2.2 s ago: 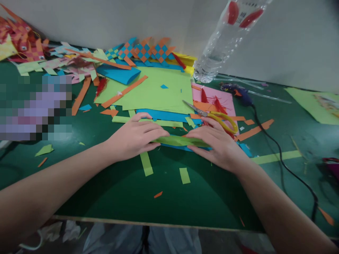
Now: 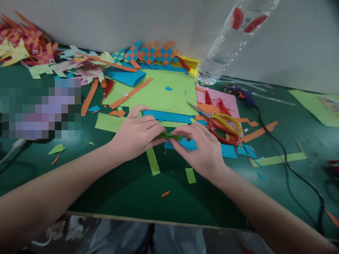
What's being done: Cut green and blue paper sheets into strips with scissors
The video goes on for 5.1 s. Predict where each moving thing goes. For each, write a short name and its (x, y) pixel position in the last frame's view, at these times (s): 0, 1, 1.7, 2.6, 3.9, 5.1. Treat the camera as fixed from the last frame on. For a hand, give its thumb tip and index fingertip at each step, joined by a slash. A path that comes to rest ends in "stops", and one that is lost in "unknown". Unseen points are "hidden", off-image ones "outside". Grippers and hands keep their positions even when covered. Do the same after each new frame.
long folded green paper strip: (146, 131) (150, 136) (158, 132) (193, 121) (229, 138) (226, 133)
left hand: (170, 137)/(162, 135) (174, 140)/(159, 140) (169, 135)/(156, 136) (167, 127)/(158, 132) (181, 142)/(173, 144) (178, 140)/(171, 148)
right hand: (173, 138)/(173, 133) (176, 137)/(175, 141) (183, 130)/(184, 135) (209, 117)/(207, 123) (176, 142)/(177, 145) (179, 137)/(184, 144)

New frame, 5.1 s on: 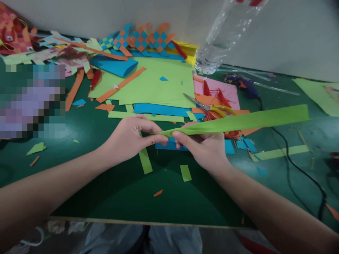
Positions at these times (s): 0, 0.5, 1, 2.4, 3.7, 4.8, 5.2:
long folded green paper strip: (225, 125) (229, 122) (229, 129) (230, 142) (213, 119) (207, 113) (193, 111)
left hand: (170, 135)/(164, 144) (176, 135)/(164, 145) (177, 136)/(162, 147) (175, 140)/(164, 145) (163, 132)/(156, 140) (169, 135)/(153, 141) (159, 126)/(148, 133)
right hand: (171, 132)/(177, 139) (172, 131)/(180, 141) (173, 132)/(177, 139) (171, 136)/(174, 142) (182, 120)/(183, 131) (191, 118)/(189, 128) (208, 103)/(207, 117)

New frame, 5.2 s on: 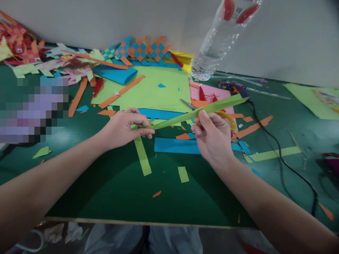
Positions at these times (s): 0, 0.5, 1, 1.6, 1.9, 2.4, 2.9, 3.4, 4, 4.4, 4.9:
long folded green paper strip: (188, 116) (178, 107) (152, 106) (139, 144) (139, 145) (139, 145) (140, 146) (141, 149) (140, 149) (134, 144) (135, 144)
scissors with red and yellow handles: (208, 116) (208, 116) (208, 116) (208, 116) (208, 116) (208, 116) (207, 115) (211, 107) (206, 117) (204, 126) (199, 139)
left hand: (157, 130)/(147, 136) (148, 116)/(144, 124) (114, 81)/(114, 88) (164, 143)/(172, 141) (163, 148)/(172, 143) (161, 158)/(173, 146) (163, 161)/(175, 145) (165, 152)/(175, 139) (163, 147)/(158, 141) (156, 137)/(150, 136) (159, 140)/(161, 133)
right hand: (200, 109)/(201, 121) (214, 99)/(215, 110) (194, 109)/(197, 117) (173, 139)/(177, 146) (184, 126)/(185, 132) (232, 105)/(228, 108) (208, 125)/(211, 115) (213, 120)/(217, 109) (210, 131)/(214, 116) (209, 138)/(208, 122) (209, 147)/(200, 128)

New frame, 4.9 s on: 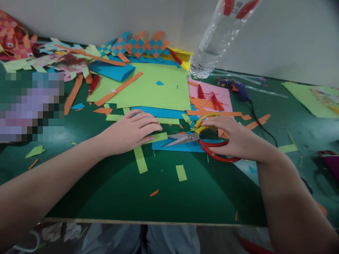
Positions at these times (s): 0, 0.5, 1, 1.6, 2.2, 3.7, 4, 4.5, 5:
left hand: (156, 139)/(159, 131) (151, 136)/(164, 137) (150, 136)/(165, 138) (149, 135)/(165, 138) (143, 132)/(165, 138) (147, 142)/(161, 140) (150, 141)/(164, 134) (149, 137)/(167, 138) (147, 137)/(167, 138)
right hand: (207, 145)/(199, 126) (206, 143)/(197, 127) (205, 142)/(195, 129) (204, 142)/(193, 130) (201, 144)/(192, 131) (202, 147)/(194, 133) (202, 147)/(195, 134) (201, 146)/(194, 132) (203, 144)/(192, 131)

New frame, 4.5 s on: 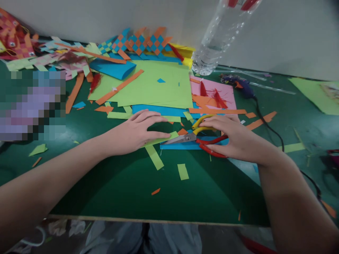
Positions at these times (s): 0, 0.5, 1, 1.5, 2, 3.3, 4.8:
long folded green paper strip: (139, 145) (138, 145) (139, 145) (141, 145) (143, 145) (143, 145) (148, 140)
scissors with red and yellow handles: (194, 138) (195, 137) (190, 138) (194, 137) (195, 136) (185, 142) (194, 141)
left hand: (151, 135)/(169, 136) (148, 135)/(168, 136) (149, 135)/(169, 136) (154, 134)/(170, 133) (156, 137)/(167, 135) (151, 135)/(169, 133) (153, 133)/(164, 128)
right hand: (203, 145)/(196, 130) (205, 143)/(194, 130) (200, 146)/(191, 133) (203, 144)/(195, 130) (205, 143)/(198, 130) (194, 149)/(188, 136) (201, 151)/(198, 137)

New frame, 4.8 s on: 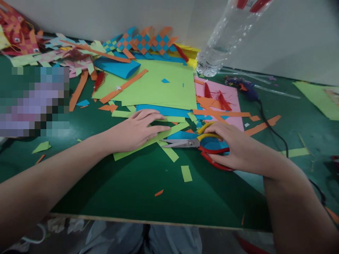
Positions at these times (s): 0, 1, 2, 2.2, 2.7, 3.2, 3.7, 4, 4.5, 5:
long folded green paper strip: (151, 140) (151, 141) (151, 141) (151, 141) (151, 141) (151, 141) (152, 141) (153, 141) (157, 144) (158, 144)
scissors with red and yellow handles: (198, 143) (198, 143) (198, 143) (198, 142) (198, 142) (198, 142) (192, 142) (191, 143) (192, 144) (190, 142)
left hand: (157, 133)/(168, 129) (156, 132)/(168, 128) (156, 133)/(168, 128) (156, 133)/(167, 128) (156, 133)/(167, 128) (156, 133)/(167, 128) (159, 133)/(170, 129) (160, 135)/(169, 130) (165, 139)/(175, 134) (160, 137)/(175, 135)
right hand: (204, 153)/(202, 139) (205, 153)/(200, 140) (205, 152)/(201, 138) (205, 152)/(201, 138) (205, 152)/(201, 138) (205, 153)/(201, 139) (200, 152)/(194, 139) (199, 153)/(193, 139) (200, 153)/(194, 138) (199, 150)/(191, 134)

